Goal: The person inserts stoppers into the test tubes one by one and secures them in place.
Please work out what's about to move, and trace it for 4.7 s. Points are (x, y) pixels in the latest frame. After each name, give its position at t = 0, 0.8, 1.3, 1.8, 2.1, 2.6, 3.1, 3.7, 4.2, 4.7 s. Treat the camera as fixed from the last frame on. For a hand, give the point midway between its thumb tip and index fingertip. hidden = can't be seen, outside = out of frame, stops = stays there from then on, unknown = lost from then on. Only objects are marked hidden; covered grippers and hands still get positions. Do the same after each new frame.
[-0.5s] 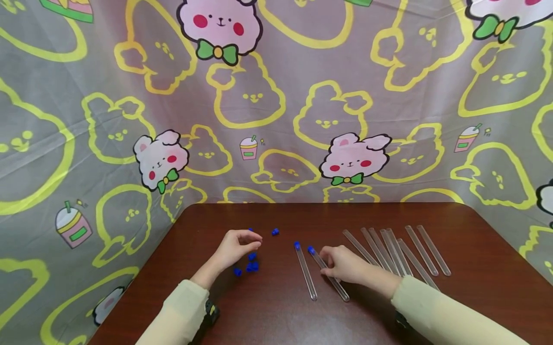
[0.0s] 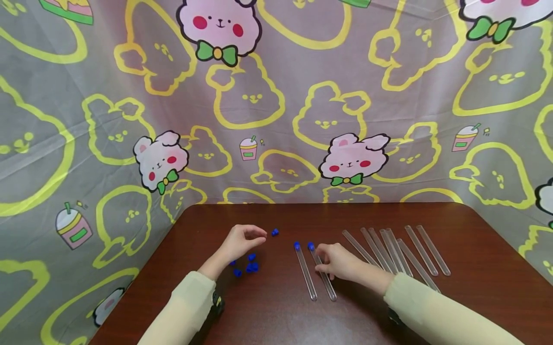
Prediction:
left hand: (265, 238) (270, 234) (273, 230) (275, 231) (277, 232) (280, 235) (278, 236) (272, 227) (272, 231) (277, 240)
right hand: (315, 264) (317, 262) (334, 255) (349, 256) (358, 256) (368, 253) (374, 250) (375, 248) (378, 247) (374, 244)

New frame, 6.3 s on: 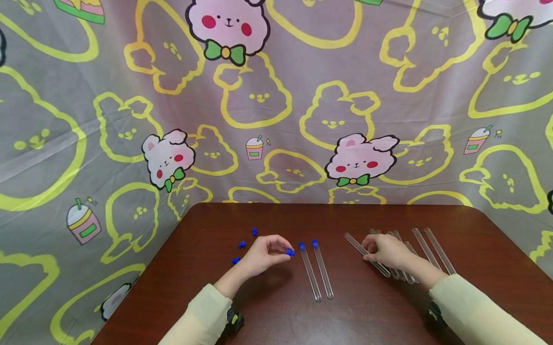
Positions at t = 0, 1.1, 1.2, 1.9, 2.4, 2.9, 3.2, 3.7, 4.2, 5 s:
small blue stopper: (289, 253) (296, 246) (297, 245) (306, 241) (309, 239) (312, 239) (313, 240) (313, 243) (314, 243) (314, 250)
clear test tube: (367, 255) (373, 240) (373, 240) (368, 243) (364, 247) (359, 247) (354, 250) (349, 250) stops
left hand: (291, 254) (296, 247) (297, 246) (305, 243) (308, 240) (311, 240) (312, 242) (313, 244) (313, 243) (315, 248)
right hand: (363, 255) (374, 242) (375, 243) (369, 246) (366, 250) (361, 250) (356, 253) (351, 254) stops

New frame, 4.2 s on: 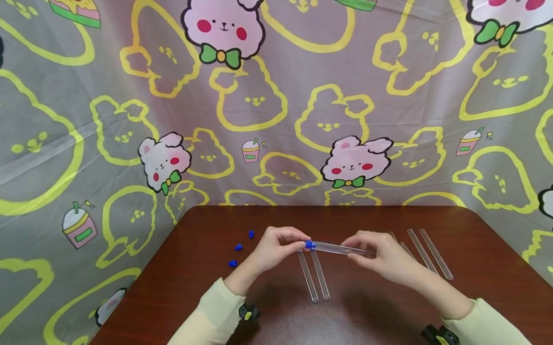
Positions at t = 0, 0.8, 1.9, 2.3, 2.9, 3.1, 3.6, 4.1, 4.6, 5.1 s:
small blue stopper: (309, 244) (309, 251) (311, 250) (310, 250) (313, 246) (316, 242) (317, 238) (319, 238) (320, 240) (326, 241)
clear test tube: (344, 250) (344, 254) (343, 258) (343, 259) (345, 255) (347, 254) (347, 255) (349, 260) (349, 263) (349, 267)
left hand: (308, 244) (310, 249) (312, 249) (308, 248) (298, 249) (293, 249) (282, 253) (269, 250) (263, 249) (258, 252)

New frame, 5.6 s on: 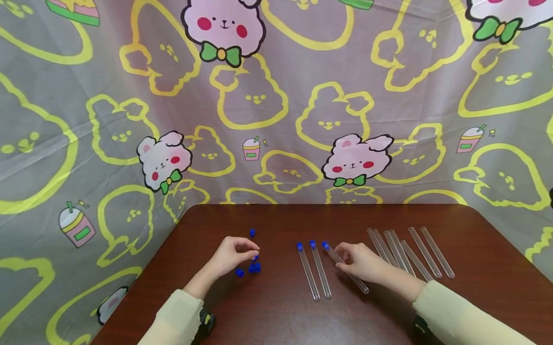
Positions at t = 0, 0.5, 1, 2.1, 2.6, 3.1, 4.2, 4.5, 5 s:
clear test tube: (347, 269) (343, 272) (339, 272) (331, 273) stops
left hand: (257, 252) (256, 254) (252, 251) (255, 227) (255, 226) (255, 234) (254, 238) (253, 234) (254, 232)
right hand: (335, 261) (332, 262) (328, 260) (327, 259) (338, 257) (352, 257) (372, 254) (376, 253) (378, 250)

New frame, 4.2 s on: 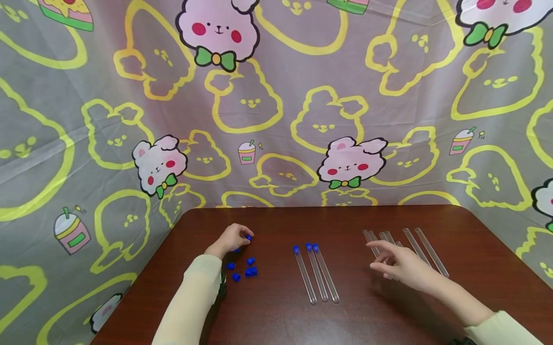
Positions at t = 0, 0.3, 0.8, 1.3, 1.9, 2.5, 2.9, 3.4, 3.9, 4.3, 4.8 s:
small blue stopper: (248, 238) (247, 236) (247, 233) (256, 241) (265, 249) (270, 255) (275, 257) (282, 255) (284, 255) (286, 254) (297, 247)
clear test tube: (378, 254) (378, 254) (378, 254) (378, 254) (378, 254) (378, 254) (377, 255) (374, 256) (373, 255) (370, 252) (367, 245)
left hand: (251, 241) (249, 237) (250, 235) (260, 244) (269, 250) (274, 257) (278, 258) (287, 257) (287, 257) (289, 254) (299, 249)
right hand: (367, 256) (371, 255) (373, 252) (377, 250) (376, 248) (371, 246) (372, 249) (370, 252) (369, 256) (367, 253) (366, 247)

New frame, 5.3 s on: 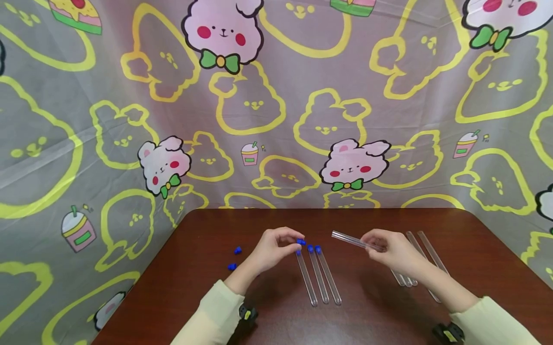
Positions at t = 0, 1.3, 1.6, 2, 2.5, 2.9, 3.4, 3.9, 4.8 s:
small blue stopper: (302, 241) (313, 237) (316, 238) (317, 240) (317, 242) (315, 251) stops
clear test tube: (364, 245) (357, 248) (353, 249) (352, 250) (351, 250) (349, 255) (349, 250) (349, 253) (346, 260)
left hand: (302, 243) (312, 237) (315, 239) (317, 241) (317, 242) (316, 249) stops
right hand: (365, 248) (358, 251) (356, 252) (354, 252) (354, 253) (351, 257) (350, 254) (349, 255) (346, 264)

